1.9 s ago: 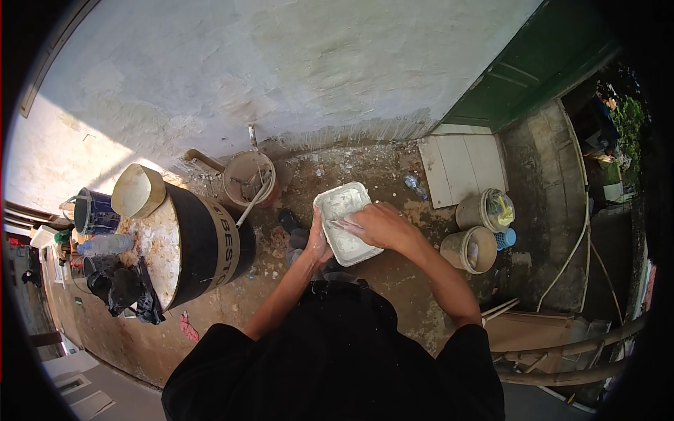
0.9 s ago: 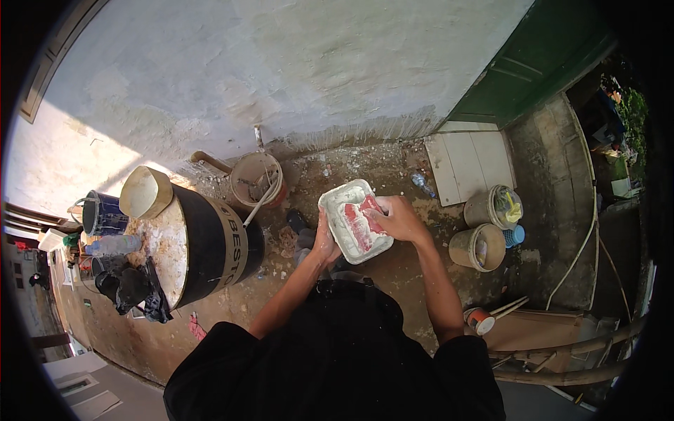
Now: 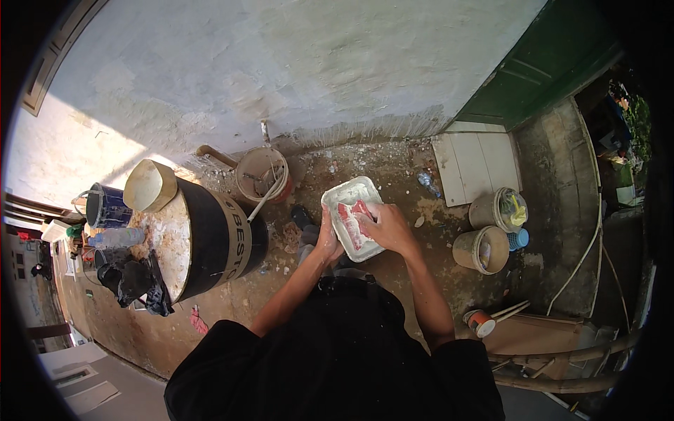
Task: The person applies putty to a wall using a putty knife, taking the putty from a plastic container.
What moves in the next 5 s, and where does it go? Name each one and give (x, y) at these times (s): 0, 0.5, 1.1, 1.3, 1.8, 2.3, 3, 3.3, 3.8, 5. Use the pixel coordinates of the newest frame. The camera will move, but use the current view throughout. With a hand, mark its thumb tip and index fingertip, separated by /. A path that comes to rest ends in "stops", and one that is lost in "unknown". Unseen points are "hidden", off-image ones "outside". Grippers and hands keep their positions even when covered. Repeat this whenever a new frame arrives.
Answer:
white plastic putty container: (355, 219) (357, 217) (356, 204) (355, 199) (350, 173) (351, 126) (387, 109) (416, 105) (430, 102) (432, 91)
red putty knife: (355, 221) (355, 215) (373, 199) (382, 193) (388, 175) (383, 131) (416, 113) (441, 106) (456, 93) (450, 89)
left hand: (320, 204)/(352, 197) (323, 200)/(353, 196) (318, 186)/(357, 182) (317, 181)/(356, 177) (317, 155)/(353, 152) (326, 108)/(356, 115) (365, 91)/(388, 97) (397, 90)/(415, 95) (412, 88)/(427, 93) (412, 76)/(429, 82)
right hand: (361, 216)/(368, 217) (363, 207)/(362, 210) (383, 189)/(377, 191) (395, 185)/(388, 185) (402, 171)/(396, 170) (394, 132)/(390, 133) (425, 115)/(421, 114) (450, 108)/(444, 106) (462, 99)/(460, 103) (462, 93)/(456, 93)

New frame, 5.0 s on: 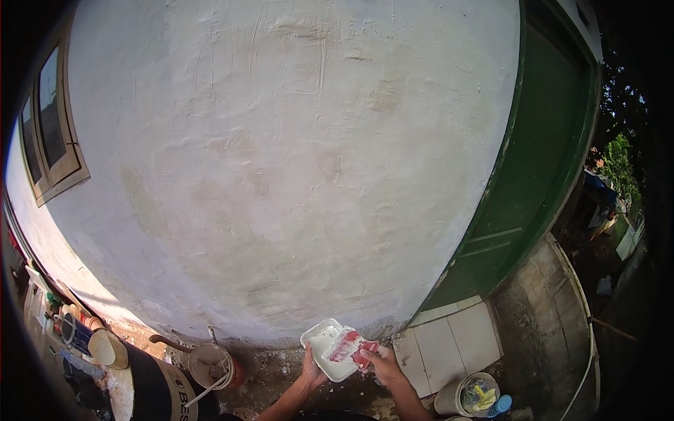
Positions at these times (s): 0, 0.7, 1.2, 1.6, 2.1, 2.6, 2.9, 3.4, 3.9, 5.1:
white plastic putty container: (332, 349) (302, 350) (280, 350) (279, 352) (278, 353) (283, 344) (281, 352) (283, 352) stops
red putty knife: (351, 347) (365, 95) (314, 91) (329, 44) (318, 128) (295, 303) (284, 345) stops
left hand: (305, 340)/(334, 335) (272, 341)/(299, 336) (250, 342)/(277, 335) unknown
right hand: (362, 352)/(360, 348) (367, 116)/(371, 118) (317, 120)/(320, 121) (347, 70)/(344, 62) (326, 154)/(325, 153) (305, 300)/(307, 299) (288, 343)/(295, 342) (287, 343)/(295, 343) (298, 344)/(300, 342) (291, 342)/(295, 340)

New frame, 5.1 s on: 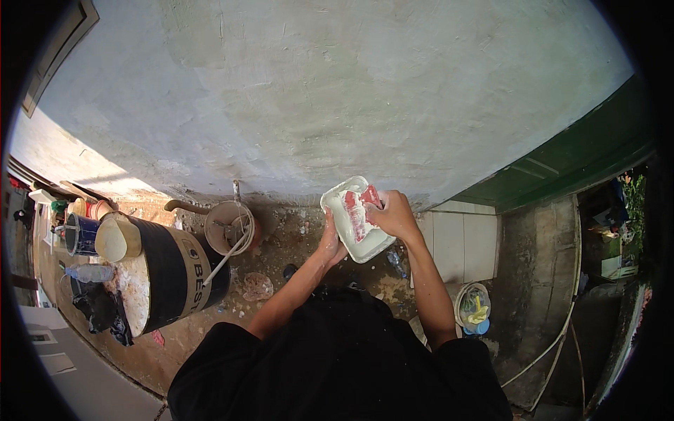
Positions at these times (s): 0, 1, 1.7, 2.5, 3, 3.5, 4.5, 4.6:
red putty knife: (361, 210) (360, 218) (366, 218) (363, 216) (365, 218) (388, 194) outside outside
right hand: (369, 206)/(371, 204) (365, 214)/(364, 214) (373, 212)/(367, 210) (371, 212)/(366, 209) (371, 212)/(366, 209) (398, 192)/(393, 188) outside outside

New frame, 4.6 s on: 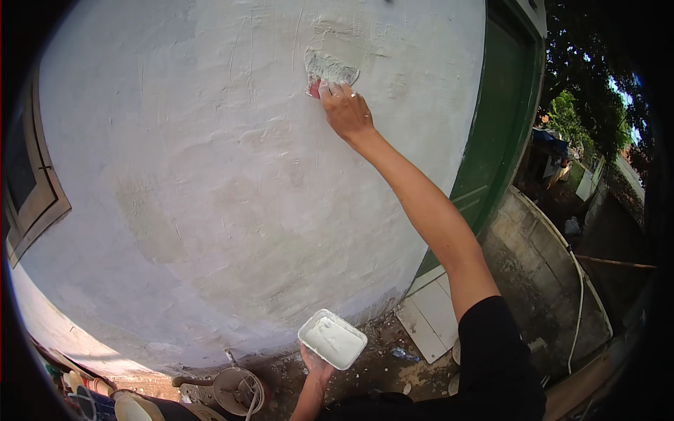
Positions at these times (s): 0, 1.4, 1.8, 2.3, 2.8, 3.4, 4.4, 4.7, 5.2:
white plastic putty container: (333, 339) (335, 341) (340, 349) (344, 348) (349, 348) (355, 345) (353, 341) (351, 345) (347, 344)
red putty knife: (330, 72) (367, 286) (349, 342) (345, 344) (346, 344) (353, 343) (377, 324) (374, 310) (357, 43)
left hand: (297, 339)/(323, 324) (297, 339)/(325, 325) (303, 344)/(332, 330) (306, 342)/(335, 330) (311, 341)/(341, 330) (316, 338)/(347, 328) (314, 335)/(350, 321) (313, 341)/(344, 327) (309, 340)/(337, 328)
right hand: (330, 98)/(328, 92) (378, 285)/(375, 280) (357, 341)/(361, 338) (354, 342)/(354, 337) (353, 342)/(353, 338) (360, 340)/(359, 339) (385, 323)/(378, 321) (385, 310)/(378, 306) (373, 64)/(375, 66)

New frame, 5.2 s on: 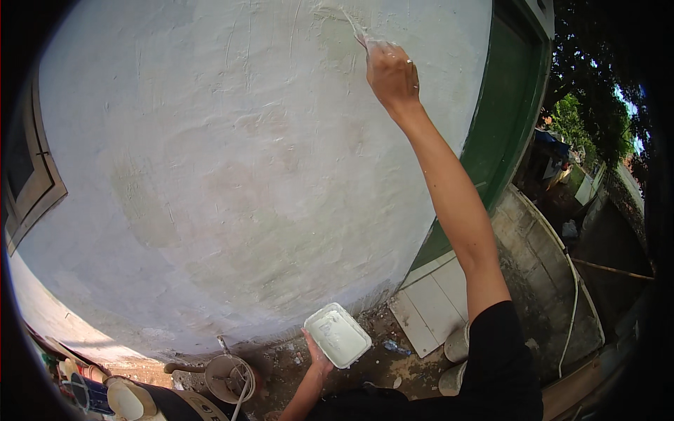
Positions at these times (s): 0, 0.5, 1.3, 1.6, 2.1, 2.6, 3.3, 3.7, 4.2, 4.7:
white plastic putty container: (338, 336) (332, 335) (323, 333) (322, 331) (320, 333) hidden hidden (319, 338) (321, 341) (315, 337)
red putty knife: (358, 32) (335, 107) (338, 126) (339, 134) (359, 52) (324, 167) (341, 96) (325, 166) (359, 69) (348, 81)
right hand: (373, 53)/(375, 55) (349, 129)/(345, 119) (349, 149)/(342, 139) (357, 152)/(350, 141) (376, 70)/(368, 63) (336, 185)/(329, 177) (353, 117)/(345, 109) (338, 181)/(333, 170) (377, 73)/(375, 70) (368, 96)/(361, 89)

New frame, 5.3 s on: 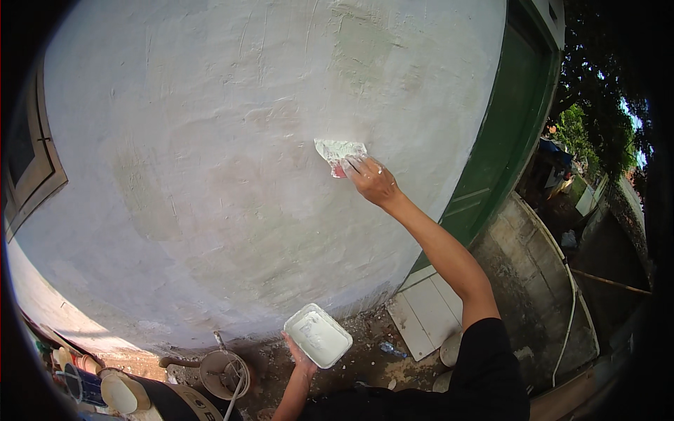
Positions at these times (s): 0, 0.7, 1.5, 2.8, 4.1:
white plastic putty container: (318, 336) (316, 336) (317, 337) (302, 366) outside
red putty knife: (340, 155) (373, 30) (357, 82) (321, 359) (354, 420)
left hand: (280, 333)/(307, 318) (278, 335)/(304, 319) (280, 335)/(306, 320) (269, 357)/(299, 345) (287, 415)/(333, 408)
right hand: (354, 172)/(346, 161) (398, 42)/(388, 32) (377, 101)/(367, 91) (327, 362)/(330, 358) (364, 420)/(361, 415)

